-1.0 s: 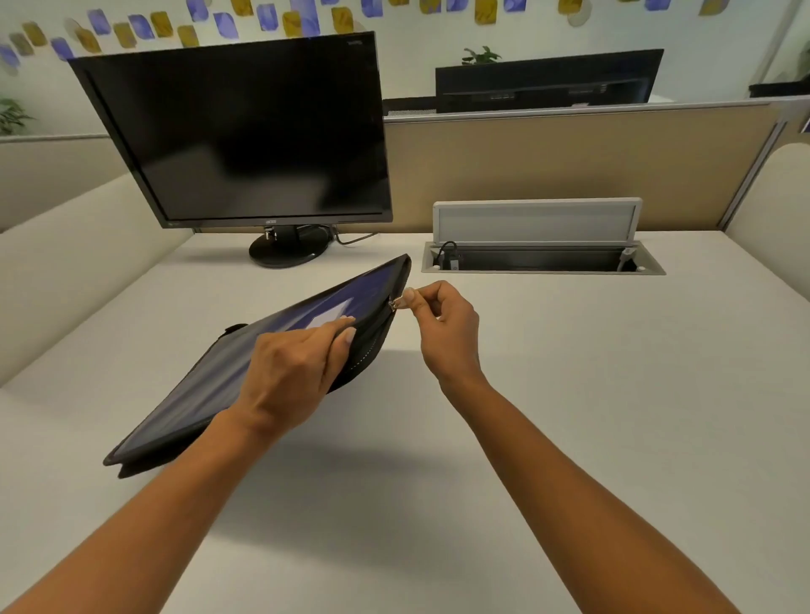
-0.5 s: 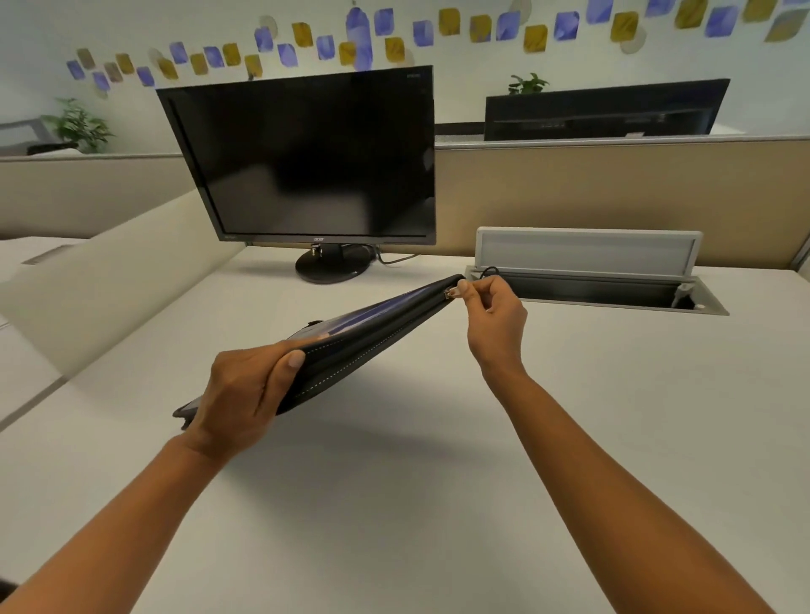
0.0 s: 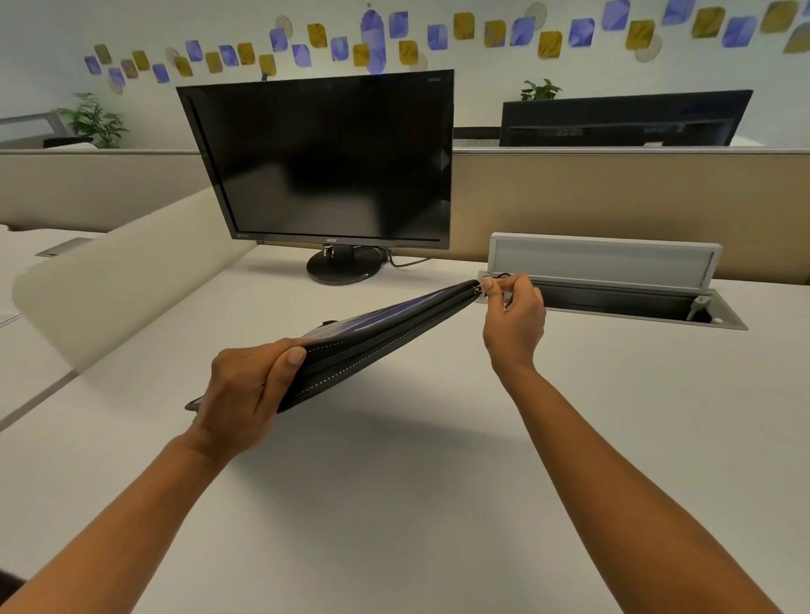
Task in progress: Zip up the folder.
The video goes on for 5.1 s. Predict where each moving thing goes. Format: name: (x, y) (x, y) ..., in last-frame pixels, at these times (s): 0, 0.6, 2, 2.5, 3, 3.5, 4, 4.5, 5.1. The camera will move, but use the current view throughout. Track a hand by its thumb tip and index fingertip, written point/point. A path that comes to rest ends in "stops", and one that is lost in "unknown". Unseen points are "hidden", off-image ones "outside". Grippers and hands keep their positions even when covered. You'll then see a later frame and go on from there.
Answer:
blue and black zippered folder: (339, 347) (341, 355) (444, 411) (482, 434) (472, 402) (475, 422) (469, 415) stops
left hand: (304, 324)/(330, 333) (342, 343)/(354, 350) (451, 364)/(453, 362) (423, 375)/(413, 369) (396, 369)/(392, 366) (398, 385)/(396, 399) (443, 415)/(416, 382) (458, 423)/(432, 384) (458, 421)/(433, 383)
right hand: (492, 274)/(494, 285) (495, 298)/(498, 304) (565, 419)/(564, 404) (619, 360)/(613, 372) (547, 375)/(554, 364) (540, 412)/(556, 391) (531, 413)/(550, 393) (492, 419)/(509, 390) (493, 418)/(510, 389)

